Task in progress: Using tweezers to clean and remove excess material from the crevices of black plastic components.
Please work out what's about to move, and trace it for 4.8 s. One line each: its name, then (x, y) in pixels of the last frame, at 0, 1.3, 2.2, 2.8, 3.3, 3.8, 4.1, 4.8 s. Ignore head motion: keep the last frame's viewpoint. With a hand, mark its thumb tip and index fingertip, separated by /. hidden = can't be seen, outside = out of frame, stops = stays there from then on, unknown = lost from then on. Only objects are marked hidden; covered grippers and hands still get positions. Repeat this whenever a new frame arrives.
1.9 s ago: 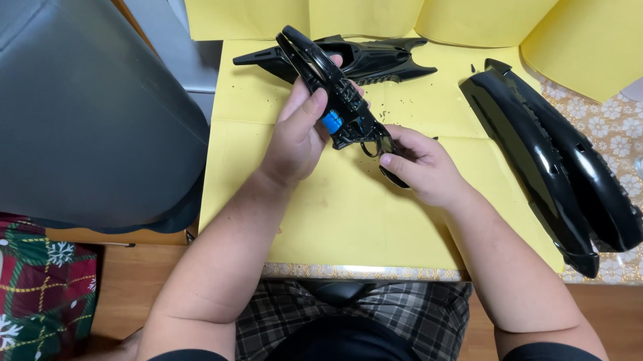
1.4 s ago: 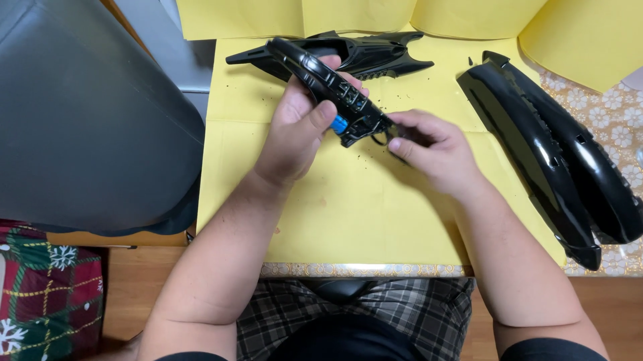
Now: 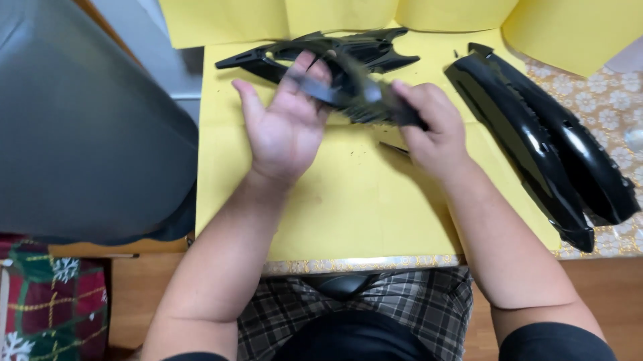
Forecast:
black plastic model chassis with blue engine: (362, 97) (369, 119) (370, 136) (370, 127) (327, 91) (332, 90) (339, 90) (396, 85)
left hand: (233, 84)/(311, 53) (336, 102)/(338, 87) (348, 107)/(340, 103) (353, 110)/(349, 99) (306, 84)/(285, 71) (299, 86)/(281, 61) (299, 86)/(278, 52) (241, 87)/(347, 71)
right hand: (409, 115)/(396, 87) (397, 155)/(373, 146) (421, 115)/(413, 102) (390, 122)/(371, 108) (409, 111)/(380, 115) (398, 127)/(380, 106) (391, 138)/(381, 101) (478, 84)/(479, 58)

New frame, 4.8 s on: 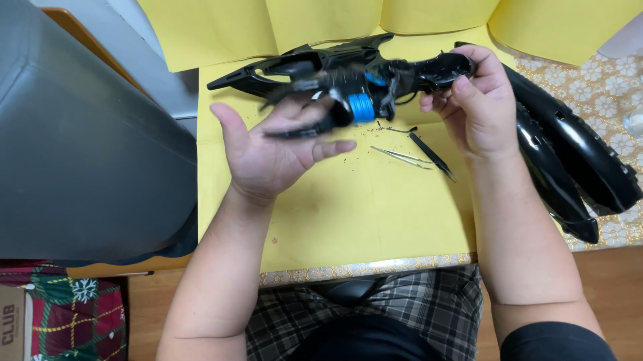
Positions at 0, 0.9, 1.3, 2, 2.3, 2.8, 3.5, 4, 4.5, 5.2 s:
black plastic model chassis with blue engine: (374, 92) (337, 99) (340, 101) (362, 108) (364, 113) (359, 115) stops
silver curved-tip tweezers: (402, 157) (402, 157) (398, 156) (467, 80) (463, 95) (437, 130) (436, 138) (435, 140) (426, 146) (428, 146)
left hand: (223, 107)/(326, 83) (355, 152)/(341, 89) (352, 151)/(339, 89) (378, 161)/(366, 117) (371, 154)/(371, 129) (379, 164)/(366, 134) (380, 168)/(366, 132) (380, 167)/(368, 130) (381, 165)/(368, 135) (379, 166)/(369, 127)
right hand: (455, 85)/(456, 59) (427, 151)/(432, 154) (402, 168)/(423, 166) (449, 108)/(444, 80) (448, 112)/(447, 99) (410, 136)/(425, 122) (407, 141)/(425, 130) (404, 142)/(420, 132) (398, 147)/(416, 138) (405, 148)/(420, 135)

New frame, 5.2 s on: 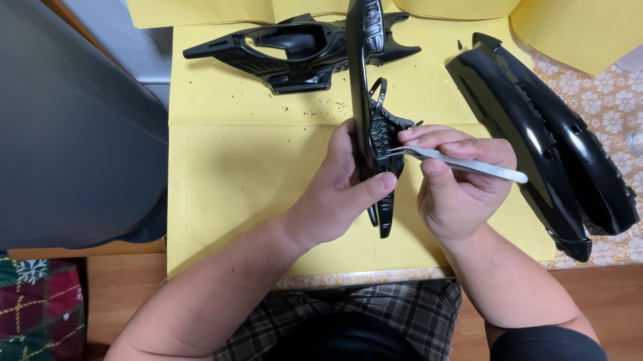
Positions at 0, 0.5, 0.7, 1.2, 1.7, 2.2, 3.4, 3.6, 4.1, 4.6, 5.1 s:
black plastic model chassis with blue engine: (372, 116) (371, 116) (370, 117) (368, 113) (369, 105) (376, 99) (378, 104) stops
silver curved-tip tweezers: (454, 162) (450, 165) (448, 168) (445, 168) (468, 164) (428, 173) (408, 170) (408, 171) (407, 169) (409, 165) (417, 162)
left hand: (391, 177)/(380, 127) (390, 175)/(379, 128) (391, 174)/(378, 130) (389, 172)/(379, 130) (392, 169)/(366, 131) (385, 167)/(344, 110) (380, 171)/(347, 114) stops
right hand: (429, 163)/(449, 150) (425, 164)/(444, 154) (419, 165)/(442, 156) (416, 165)/(439, 155) (454, 150)/(436, 150) (398, 148)/(399, 150) (401, 153)/(397, 160) (400, 151)/(396, 158) (401, 151)/(397, 157) (405, 150)/(400, 155) (409, 145)/(405, 152)

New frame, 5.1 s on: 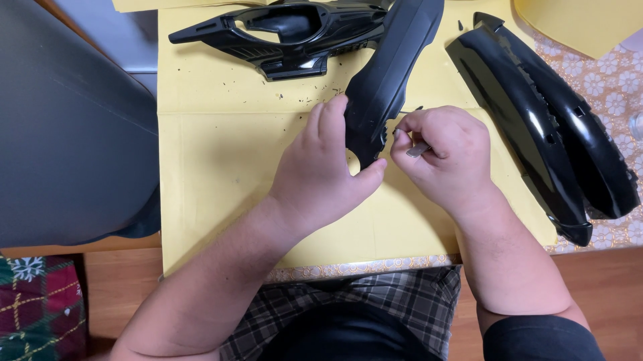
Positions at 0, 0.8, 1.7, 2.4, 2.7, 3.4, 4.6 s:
black plastic model chassis with blue engine: (376, 90) (370, 91) (370, 96) (369, 92) (350, 83) stops
silver curved-tip tweezers: (418, 148) (445, 107) (461, 123) (454, 134) (454, 142) (450, 134) (445, 144)
left hand: (382, 162)/(345, 103) (371, 151)/(373, 97) (377, 154)/(373, 98) (390, 162)/(370, 104) (390, 148)/(346, 100) (384, 148)/(343, 97) (384, 147)/(343, 100)
right hand: (410, 131)/(405, 138) (430, 102)/(430, 97) (457, 138)/(453, 114) (450, 146)/(444, 125) (441, 151)/(442, 130) (436, 144)/(438, 125) (431, 151)/(432, 134)

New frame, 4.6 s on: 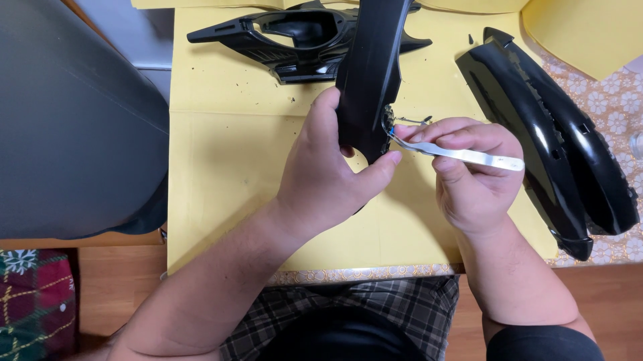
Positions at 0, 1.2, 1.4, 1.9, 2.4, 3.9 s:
silver curved-tip tweezers: (457, 154) (461, 156) (461, 158) (453, 163) (446, 167) (418, 183)
left hand: (395, 155)/(357, 106) (395, 159)/(360, 118) (395, 159)/(357, 114) (398, 157)/(359, 115) (398, 160)/(362, 115) (395, 174)/(360, 116)
right hand: (444, 161)/(445, 144) (444, 163)/(448, 147) (441, 163)/(445, 150) (433, 165)/(438, 152) (427, 165)/(433, 153) (397, 171)/(414, 161)

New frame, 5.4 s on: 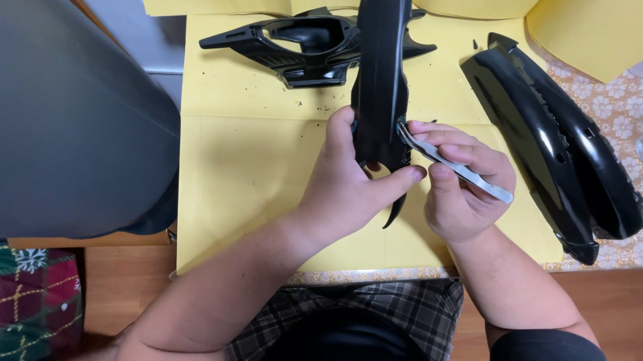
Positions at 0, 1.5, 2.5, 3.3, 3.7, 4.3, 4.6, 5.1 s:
black plastic model chassis with blue engine: (380, 98) (387, 96) (399, 102) (399, 103) (399, 103) (399, 103) (400, 104) (395, 98)
silver curved-tip tweezers: (454, 167) (492, 157) (479, 130) (479, 135) (479, 133) (479, 135) (478, 137) (492, 131)
left hand: (417, 172)/(375, 125) (414, 171)/(364, 111) (409, 177)/(372, 118) (409, 177)/(371, 120) (410, 178)/(372, 119) (408, 176)/(371, 119) (408, 178)/(371, 120) (408, 173)/(364, 114)
right hand: (439, 167)/(442, 151) (490, 152)/(487, 140) (472, 126)/(459, 125) (467, 132)/(459, 134) (472, 129)/(459, 129) (468, 130)/(459, 133) (467, 133)/(461, 136) (495, 126)/(476, 125)

